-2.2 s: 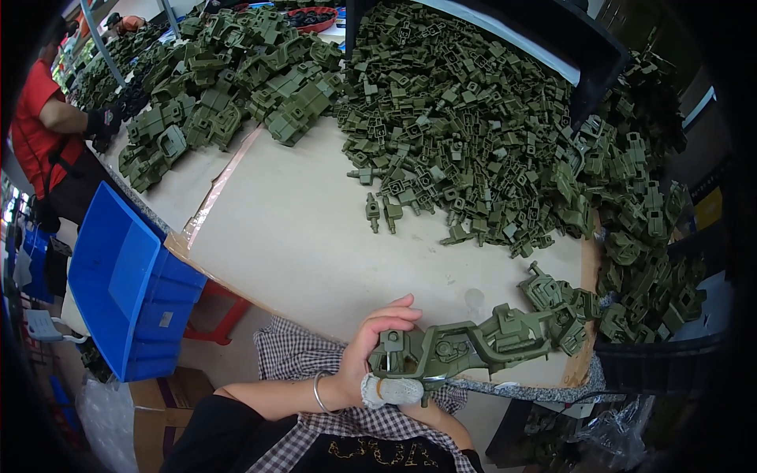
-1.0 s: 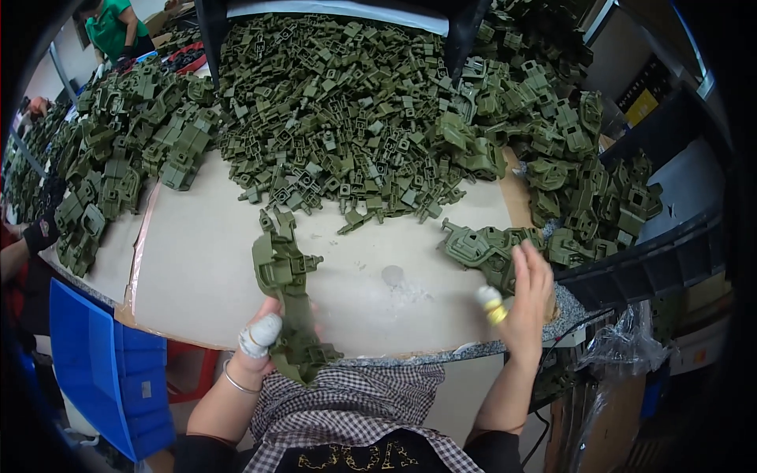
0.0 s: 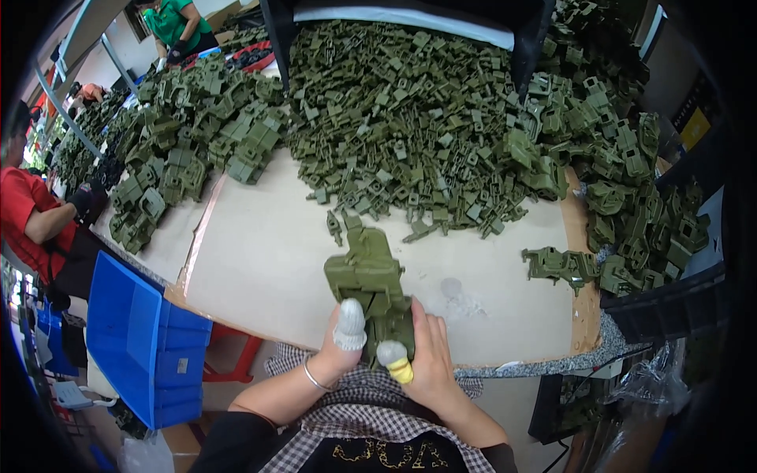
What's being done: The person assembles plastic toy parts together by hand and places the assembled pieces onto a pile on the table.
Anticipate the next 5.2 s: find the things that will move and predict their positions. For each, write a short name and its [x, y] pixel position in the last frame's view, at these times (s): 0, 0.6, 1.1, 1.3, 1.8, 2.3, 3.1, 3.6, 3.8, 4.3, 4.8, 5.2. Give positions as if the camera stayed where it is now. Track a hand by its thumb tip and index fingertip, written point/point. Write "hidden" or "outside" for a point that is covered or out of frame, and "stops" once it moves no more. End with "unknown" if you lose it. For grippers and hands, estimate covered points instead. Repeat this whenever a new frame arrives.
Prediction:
green toy vehicle body shell: [371, 290] [374, 284] [333, 301] [359, 291] [381, 314] [383, 306] [400, 306] [373, 303] [280, 159] [169, 182] hidden hidden
green toy vehicle chassis: [388, 317] [386, 306] [348, 316] [364, 307] [384, 324] [384, 318] [400, 316] [374, 315] [275, 168] [167, 188] hidden hidden
left hand: [352, 304]/[381, 277] [379, 302]/[381, 276] [346, 310]/[367, 261] [349, 324]/[362, 298] [391, 323]/[400, 296] [370, 302]/[390, 268] [360, 314]/[365, 288] [350, 303]/[353, 272] [231, 204]/[231, 188] [158, 180]/[162, 179] [207, 239]/[208, 227] [301, 285]/[303, 268]
right hand: [382, 352]/[418, 300] [380, 338]/[423, 292] [374, 355]/[391, 300] [396, 336]/[410, 287] [405, 338]/[412, 285] [420, 330]/[423, 279] [394, 310]/[391, 274] [395, 328]/[403, 272] [470, 319]/[496, 274] [568, 297]/[586, 271] [563, 289]/[569, 273] [520, 170]/[539, 138]

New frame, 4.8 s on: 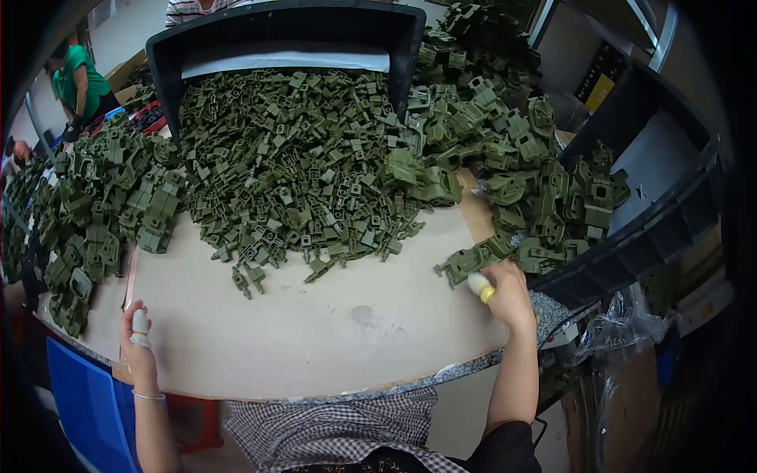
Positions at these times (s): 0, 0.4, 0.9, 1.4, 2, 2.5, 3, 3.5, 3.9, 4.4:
green toy vehicle body shell: [422, 176] [428, 176] [307, 314] [297, 390] [275, 407] [270, 391] [300, 423] [321, 427] [320, 418] [328, 425]
green toy vehicle chassis: [426, 187] [430, 187] [313, 323] [329, 389] [454, 304] stops
small green toy gun turret: [318, 271] [318, 271] [318, 271] [318, 271] [321, 271] [296, 349] hidden hidden hidden hidden
left hand: [136, 313]/[134, 301] [224, 343]/[221, 326] [242, 350]/[260, 309] [250, 364]/[266, 341] [235, 364]/[293, 367] [244, 351]/[287, 344] [318, 422]/[307, 370] [338, 435]/[334, 378] [337, 424]/[320, 373] [340, 411]/[346, 373]
right hand: [483, 286]/[485, 269] [411, 188]/[425, 152] [298, 378]/[291, 321] [320, 377]/[325, 325] [340, 278]/[332, 254] [329, 359]/[317, 338] [347, 397]/[339, 382] [359, 388]/[363, 377] [357, 390]/[362, 371] [365, 394]/[356, 378]

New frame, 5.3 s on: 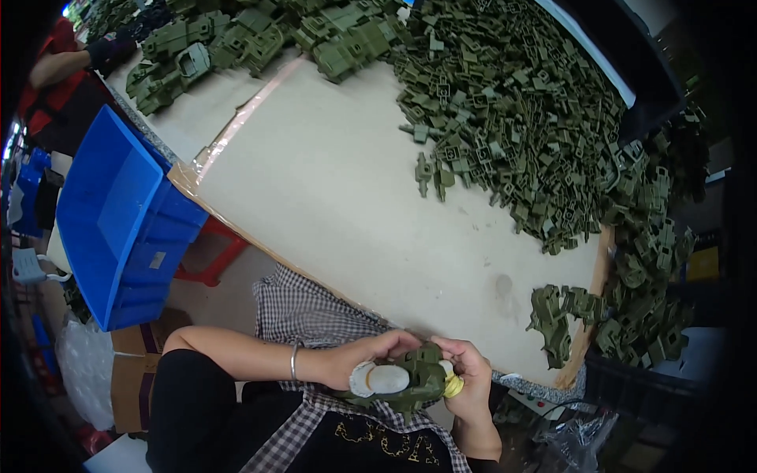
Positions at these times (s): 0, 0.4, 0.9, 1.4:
green toy vehicle body shell: [400, 381] [404, 398] [412, 389] [411, 391]
left hand: [399, 386]/[426, 352] [393, 410]/[412, 389] [397, 408]/[410, 381] [394, 409]/[404, 386]
right hand: [427, 364]/[433, 340] [431, 386]/[436, 360] [433, 405]/[441, 384] [433, 385]/[437, 368]

